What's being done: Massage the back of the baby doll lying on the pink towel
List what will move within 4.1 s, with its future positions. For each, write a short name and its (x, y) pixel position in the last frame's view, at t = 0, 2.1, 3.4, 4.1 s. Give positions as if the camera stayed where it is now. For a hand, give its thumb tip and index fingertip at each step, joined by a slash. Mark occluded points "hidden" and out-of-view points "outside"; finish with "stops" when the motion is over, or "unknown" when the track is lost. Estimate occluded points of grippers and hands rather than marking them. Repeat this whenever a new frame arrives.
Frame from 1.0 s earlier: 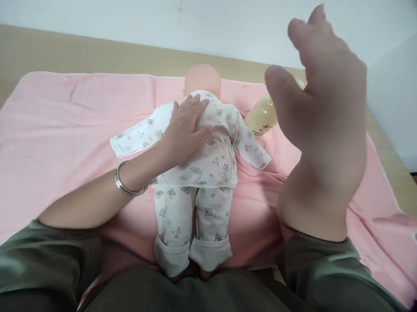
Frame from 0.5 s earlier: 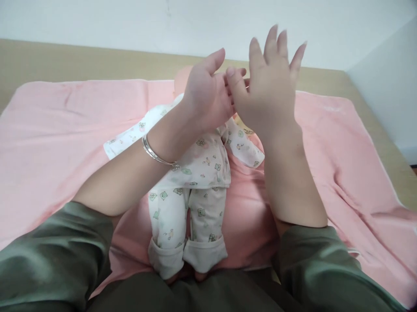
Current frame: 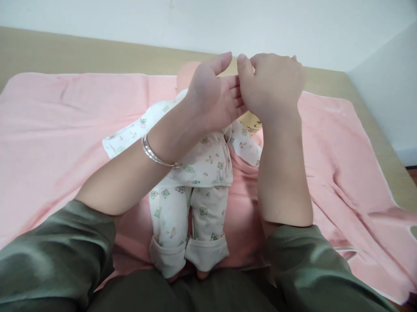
left hand: (236, 50)/(269, 58) (187, 71)/(210, 61) (180, 109)/(184, 99) (185, 113)/(183, 96)
right hand: (245, 54)/(241, 85) (196, 93)/(183, 48) (185, 131)/(187, 107) (193, 132)/(197, 110)

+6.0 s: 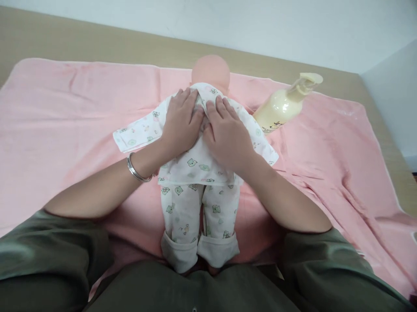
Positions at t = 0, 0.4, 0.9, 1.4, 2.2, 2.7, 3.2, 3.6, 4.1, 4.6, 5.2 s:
right hand: (206, 122)/(207, 99) (209, 120)/(215, 98) (215, 111)/(218, 90) (211, 123)/(211, 103) (209, 120)/(213, 96) (214, 114)/(214, 91) (211, 116)/(212, 94) (200, 129)/(204, 104) (208, 117)/(208, 94) (207, 122)/(199, 100) (206, 119)/(201, 97)

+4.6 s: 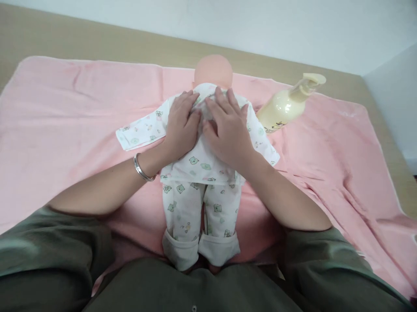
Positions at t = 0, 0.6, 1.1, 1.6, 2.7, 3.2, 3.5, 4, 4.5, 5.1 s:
left hand: (199, 107)/(201, 95) (199, 109)/(200, 95) (200, 110)/(202, 95) (238, 61)/(263, 64) (204, 72)/(226, 81) unknown

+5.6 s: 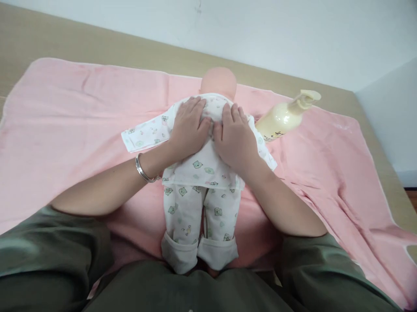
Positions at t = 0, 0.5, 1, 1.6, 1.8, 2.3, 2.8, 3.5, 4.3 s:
left hand: (208, 115)/(208, 100) (209, 119)/(209, 102) (210, 121)/(210, 103) (208, 110)/(206, 101) (206, 110)/(206, 100) (213, 124)/(212, 104) (210, 113)/(205, 101) (207, 109)/(206, 101) (210, 120)/(209, 104)
right hand: (215, 124)/(223, 104) (215, 119)/(225, 100) (217, 119)/(226, 98) (212, 123)/(215, 104) (213, 118)/(219, 98) (217, 121)/(225, 96) (213, 127)/(217, 106) (214, 122)/(220, 101) (215, 115)/(224, 96)

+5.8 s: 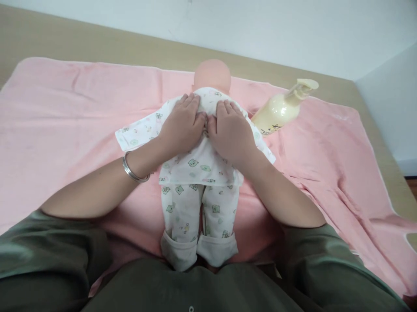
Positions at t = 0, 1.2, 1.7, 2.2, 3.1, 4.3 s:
left hand: (204, 112)/(201, 98) (207, 108)/(203, 102) (202, 107)/(202, 108) (204, 106)/(204, 102) (203, 106)/(205, 97) (228, 73)/(238, 69)
right hand: (210, 117)/(218, 100) (207, 113)/(211, 116) (209, 112)/(213, 111) (212, 106)/(215, 82) (208, 113)/(206, 89) (299, 58)/(324, 10)

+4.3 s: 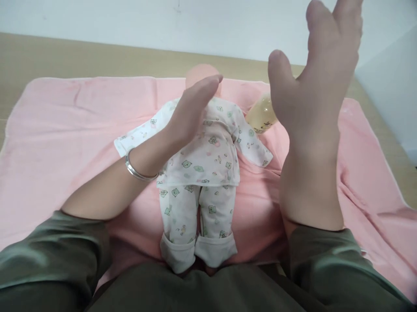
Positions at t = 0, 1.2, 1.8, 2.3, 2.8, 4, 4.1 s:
left hand: (213, 77)/(225, 72) (196, 65)/(235, 87) (147, 24)/(205, 49) (172, 71)/(242, 84) (190, 100)/(198, 94) (188, 108)/(193, 104) (188, 111)/(193, 104)
right hand: (280, 57)/(300, 9) (269, 63)/(268, 84) (175, 95)/(189, 31) (187, 93)/(186, 54) (194, 134)/(183, 114) (196, 127)/(190, 106) (201, 117)/(204, 95)

